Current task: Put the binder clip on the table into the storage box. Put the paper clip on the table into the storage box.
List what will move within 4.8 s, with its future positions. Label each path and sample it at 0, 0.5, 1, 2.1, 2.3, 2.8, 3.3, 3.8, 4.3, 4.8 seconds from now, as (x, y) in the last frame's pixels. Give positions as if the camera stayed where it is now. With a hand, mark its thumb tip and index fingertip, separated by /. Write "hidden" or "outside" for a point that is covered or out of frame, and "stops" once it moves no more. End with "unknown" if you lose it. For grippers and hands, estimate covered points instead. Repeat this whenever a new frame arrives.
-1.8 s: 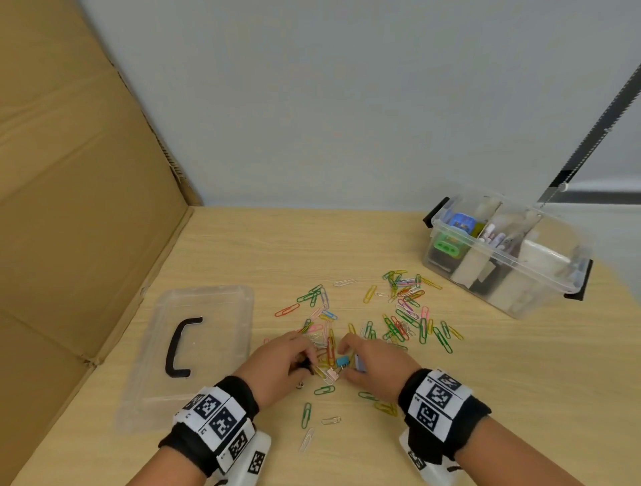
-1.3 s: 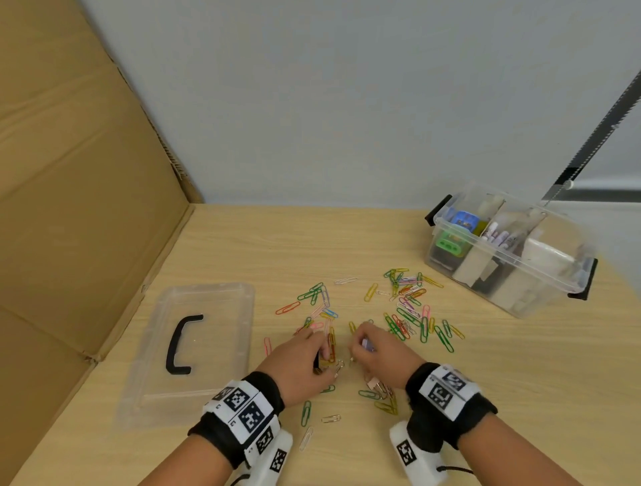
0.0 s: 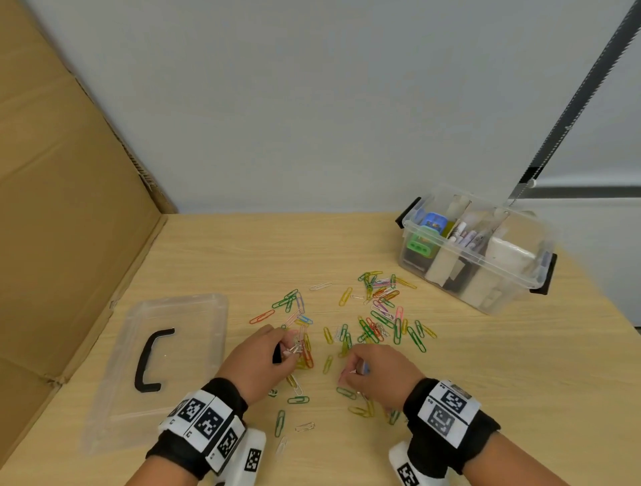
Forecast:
pale blue binder clip: (364, 368) (526, 251) hidden hidden hidden hidden hidden hidden hidden hidden
black binder clip: (278, 353) (343, 331) (374, 326) (526, 223) hidden hidden hidden hidden hidden hidden
small pale pink binder clip: (293, 349) (353, 324) (384, 323) hidden hidden hidden hidden hidden hidden hidden
left hand: (296, 353)/(293, 351) (358, 327)/(358, 326) (390, 321)/(389, 320) (526, 230)/(526, 217) (524, 221)/(532, 216) (367, 260)/(375, 250) (279, 440)/(268, 421) (295, 389)/(284, 375) (320, 390)/(313, 372) (315, 364)/(312, 355)
right hand: (345, 374)/(348, 375) (498, 242)/(498, 251) (511, 225)/(505, 229) (543, 243)/(547, 224) (543, 243)/(546, 225) (495, 262)/(494, 225) (400, 437)/(396, 387) (340, 394)/(359, 371) (349, 383)/(352, 378) (368, 343)/(369, 349)

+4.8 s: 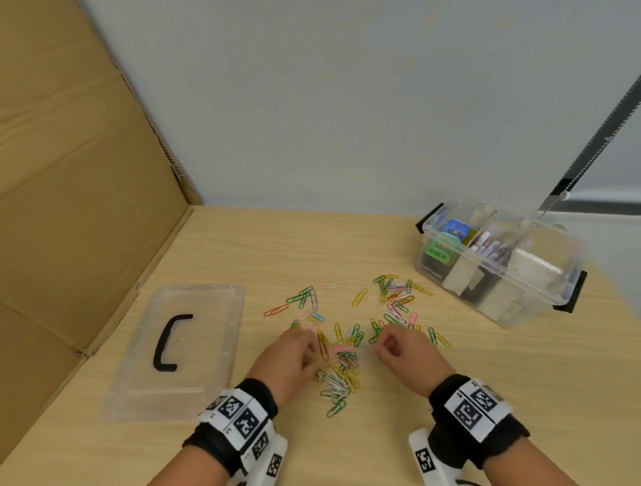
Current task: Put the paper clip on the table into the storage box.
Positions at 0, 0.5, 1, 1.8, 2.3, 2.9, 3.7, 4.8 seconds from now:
clear plastic storage box: (498, 263) (498, 263) (498, 263) (498, 263) (498, 255) (414, 252) (401, 258) (401, 258)
bunch of coloured paper clips: (346, 346) (351, 351) (339, 354) (352, 347) (361, 353) (355, 355) (354, 351) (366, 349)
left hand: (324, 361)/(322, 351) (313, 340)/(326, 320) (293, 340)/(316, 309) (323, 323)/(350, 300) (347, 340)/(373, 314) (335, 337)/(337, 313) (349, 344)/(350, 333) (339, 331)/(344, 326)
right hand: (379, 345)/(379, 351) (404, 364)/(399, 327) (395, 337)/(385, 299) (397, 316)/(380, 285) (492, 292)/(484, 258) (411, 281)/(395, 251) (382, 338)/(369, 329) (451, 251)/(435, 249)

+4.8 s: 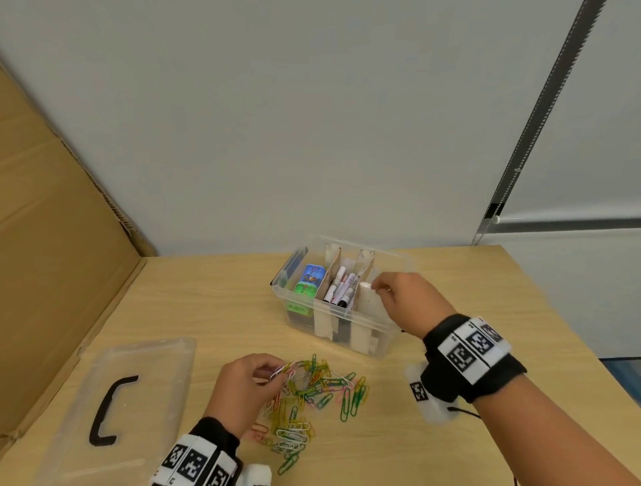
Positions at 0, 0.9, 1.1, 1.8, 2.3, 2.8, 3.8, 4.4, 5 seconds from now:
bunch of coloured paper clips: (306, 396) (383, 394) (383, 394) (308, 402) (304, 406) (295, 408) (341, 408) (341, 408) (298, 394)
left hand: (285, 378)/(289, 372) (381, 303)/(385, 314) (367, 293)/(378, 291) (300, 461)/(298, 401) (289, 406)/(301, 396) (271, 400)/(280, 391) (380, 295)/(389, 294) (324, 327)/(331, 306) (297, 400)/(304, 368)
right hand: (385, 287)/(372, 284) (414, 308)/(408, 282) (411, 308)/(409, 282) (341, 427)/(343, 363) (350, 392)/(336, 389) (370, 310)/(362, 303) (403, 320)/(393, 295) (397, 324)/(392, 303) (312, 401)/(308, 373)

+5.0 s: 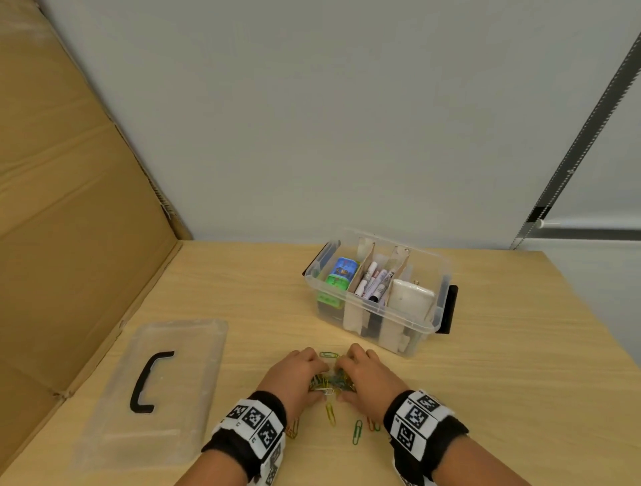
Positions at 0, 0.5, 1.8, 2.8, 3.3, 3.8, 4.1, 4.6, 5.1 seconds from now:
bunch of coloured paper clips: (330, 384) (335, 389) (344, 394) (344, 394) (320, 394) (320, 389) (325, 389) stops
left hand: (324, 390)/(332, 360) (323, 377)/(324, 373) (340, 321)/(343, 313) (337, 337)/(342, 316) (295, 422)/(303, 373) (306, 389)/(308, 382) (305, 392)/(306, 384) (301, 388)/(303, 391) (304, 381)/(307, 381)
right hand: (339, 393)/(335, 365) (351, 375)/(344, 371) (439, 297)/(436, 282) (396, 333)/(400, 313) (329, 439)/(353, 377) (343, 388)/(335, 382) (352, 389)/(350, 390) (405, 287)/(406, 285) (405, 291)/(391, 297)

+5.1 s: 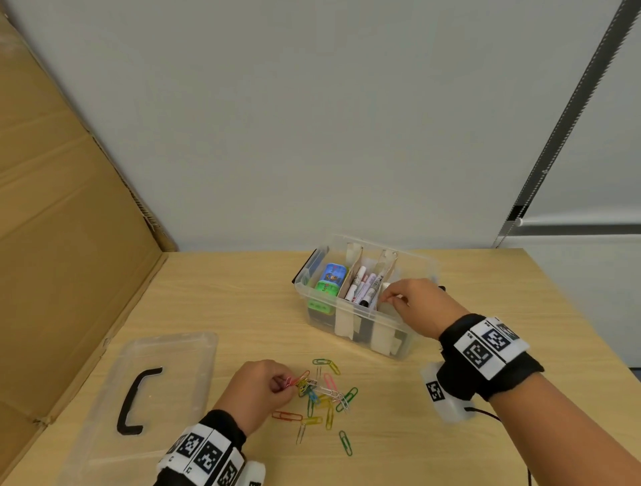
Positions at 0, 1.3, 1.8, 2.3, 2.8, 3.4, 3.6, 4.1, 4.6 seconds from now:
left hand: (298, 390)/(301, 390) (312, 350)/(318, 338) (292, 419)/(295, 413) (286, 387)/(288, 395) (318, 417)/(313, 405) (289, 386)/(304, 383) (277, 387)/(284, 384) (311, 436)/(298, 423) (297, 398)/(301, 405)
right hand: (394, 294)/(381, 300) (394, 330)/(393, 309) (348, 393)/(344, 398) (354, 392)/(352, 394) (341, 418)/(356, 421) (358, 380)/(357, 394) (352, 381)/(346, 395) (341, 385)/(345, 393) (339, 371)/(352, 388)

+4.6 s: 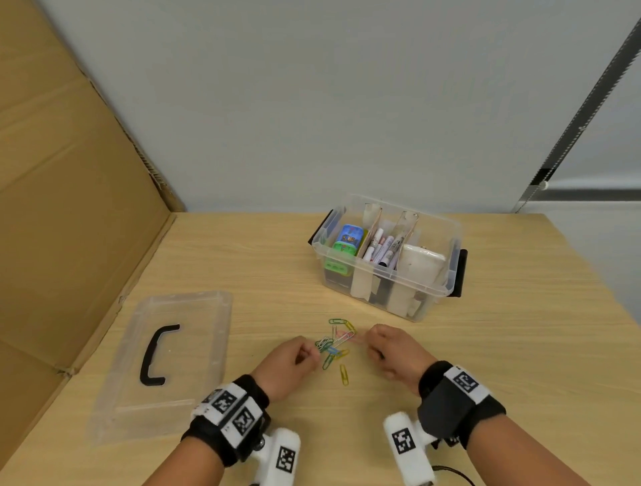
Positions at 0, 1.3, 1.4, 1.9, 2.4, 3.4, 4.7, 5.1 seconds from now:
bunch of coloured paper clips: (335, 346) (334, 341) (334, 341) (285, 338) (307, 353) (308, 350) hidden (308, 334)
left hand: (315, 355)/(319, 361) (319, 341)/(317, 334) (317, 339)/(316, 334) (285, 326)/(290, 326) (323, 372)/(309, 343) (305, 343)/(304, 341) (333, 326)/(327, 334) (324, 328)/(319, 338)
right hand: (357, 330)/(371, 346) (344, 338)/(346, 325) (348, 340)/(348, 327) (361, 329)/(361, 342) (335, 351)/(342, 346) (352, 325)/(356, 313) (371, 331)/(399, 355) (426, 212)/(433, 244)

